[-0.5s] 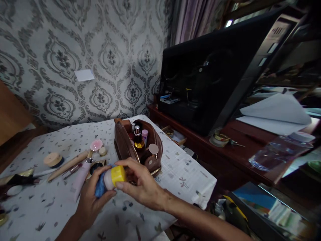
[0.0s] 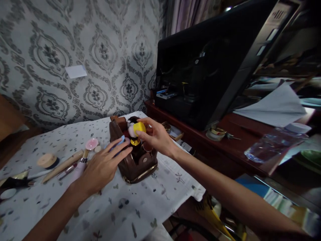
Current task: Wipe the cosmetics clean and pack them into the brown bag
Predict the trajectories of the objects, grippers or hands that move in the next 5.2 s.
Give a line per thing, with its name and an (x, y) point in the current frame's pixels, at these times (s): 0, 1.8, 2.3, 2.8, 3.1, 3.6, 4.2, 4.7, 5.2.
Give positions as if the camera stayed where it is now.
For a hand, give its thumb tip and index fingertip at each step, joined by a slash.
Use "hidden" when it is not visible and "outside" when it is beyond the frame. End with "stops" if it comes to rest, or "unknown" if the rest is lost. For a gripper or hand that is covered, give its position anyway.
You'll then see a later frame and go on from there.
small jar with yellow lid: (137, 130) hidden hidden hidden (132, 148) stops
left hand: (112, 158)/(132, 149) (125, 152)/(129, 154) (126, 152)/(130, 154) (125, 152)/(130, 153) (121, 156)/(131, 150) (121, 158)/(130, 149) (121, 158)/(132, 149) (120, 159)/(133, 148) (119, 160)/(133, 147)
right hand: (136, 132)/(136, 122) (132, 151)/(128, 152) (132, 149)/(130, 150) (132, 148)/(127, 146) (131, 129)/(131, 134) (136, 148)/(130, 146) (133, 147)/(129, 147) (132, 144)/(130, 145) (152, 131)/(150, 136)

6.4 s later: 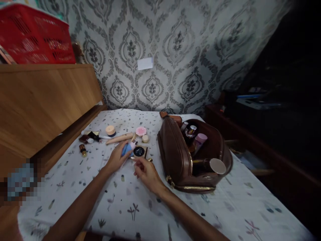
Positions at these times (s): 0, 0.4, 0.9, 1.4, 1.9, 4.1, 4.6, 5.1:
blue wiping cloth: (126, 149) (126, 150) (132, 155) (125, 152) (122, 152) (142, 146) (183, 135) (186, 135)
pink cosmetic tube: (132, 146) (131, 148) (133, 163) (130, 172) (131, 172) (165, 154) (230, 131) (234, 134)
left hand: (130, 149)/(130, 141) (130, 152)/(129, 142) (135, 151)/(134, 145) (125, 143)/(129, 145) (122, 143)/(121, 149) (144, 132)/(146, 136) (191, 122)/(187, 128) (194, 126)/(191, 129)
right hand: (135, 166)/(131, 162) (135, 169)/(132, 165) (128, 171)/(132, 161) (129, 172)/(126, 171) (133, 168)/(130, 165) (170, 166)/(175, 145) (274, 129)/(263, 113) (269, 132)/(266, 118)

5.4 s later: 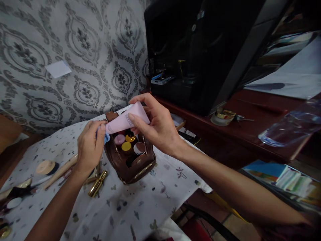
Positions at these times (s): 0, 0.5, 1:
blue wiping cloth: (106, 137) (113, 129) (100, 125)
pink cosmetic tube: (125, 120) (125, 116) (93, 104)
left hand: (103, 125)/(109, 124) (121, 130)/(120, 108) (114, 121)/(105, 107)
right hand: (127, 116)/(128, 104) (123, 113)/(124, 107) (108, 141)/(110, 100)

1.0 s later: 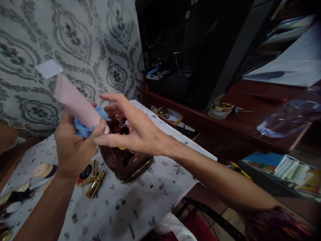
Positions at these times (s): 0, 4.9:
blue wiping cloth: (88, 125) (108, 141)
pink cosmetic tube: (78, 104) (107, 120)
left hand: (104, 120)/(93, 106) (108, 142)/(111, 141)
right hand: (93, 142)/(96, 98) (104, 133)/(111, 130)

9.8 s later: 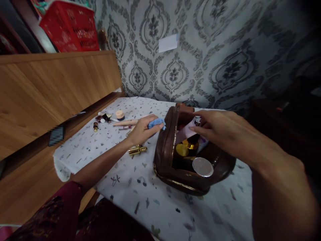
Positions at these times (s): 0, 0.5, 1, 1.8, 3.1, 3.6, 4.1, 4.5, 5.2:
blue wiping cloth: (156, 124) (136, 121) (118, 116) (125, 128) (118, 136) (115, 134) stops
slim beige concealer tube with metallic cap: (133, 128) (133, 128) (133, 128) (131, 126) (117, 149) (122, 144) (121, 142) stops
left hand: (164, 124)/(155, 130) (140, 121)/(138, 125) (119, 116)/(121, 115) (129, 130)/(131, 127) (119, 132)/(126, 129) (116, 127)/(120, 126) (114, 127)/(118, 126) stops
right hand: (193, 126)/(190, 123) (205, 102)/(213, 127) (165, 135)/(163, 147) (122, 148)/(122, 144) (113, 152)/(116, 153) (119, 146)/(126, 142) (120, 147)/(126, 144) (117, 148)/(125, 145) (121, 146)/(124, 149)

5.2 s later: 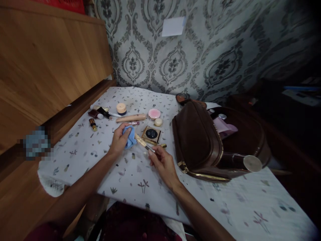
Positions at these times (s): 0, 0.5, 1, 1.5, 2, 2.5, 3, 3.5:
blue wiping cloth: (130, 137) (130, 136) (138, 137) (143, 147) (138, 142) (139, 152) (145, 152) (183, 159)
slim beige concealer tube with metallic cap: (144, 144) (143, 144) (148, 144) (150, 148) (153, 142) (160, 145) (171, 144) (232, 166)
left hand: (132, 128)/(132, 128) (131, 128)/(132, 128) (138, 136)/(141, 129) (144, 147)/(146, 141) (135, 141)/(143, 136) (148, 148)/(138, 155) (156, 139)/(151, 142) (201, 150)/(186, 154)
right hand: (149, 151)/(149, 152) (149, 149)/(150, 159) (154, 146)/(152, 157) (153, 146)/(152, 158) (167, 140)/(161, 150) (170, 141)/(168, 145) (190, 150)/(191, 154) (305, 189)/(280, 169)

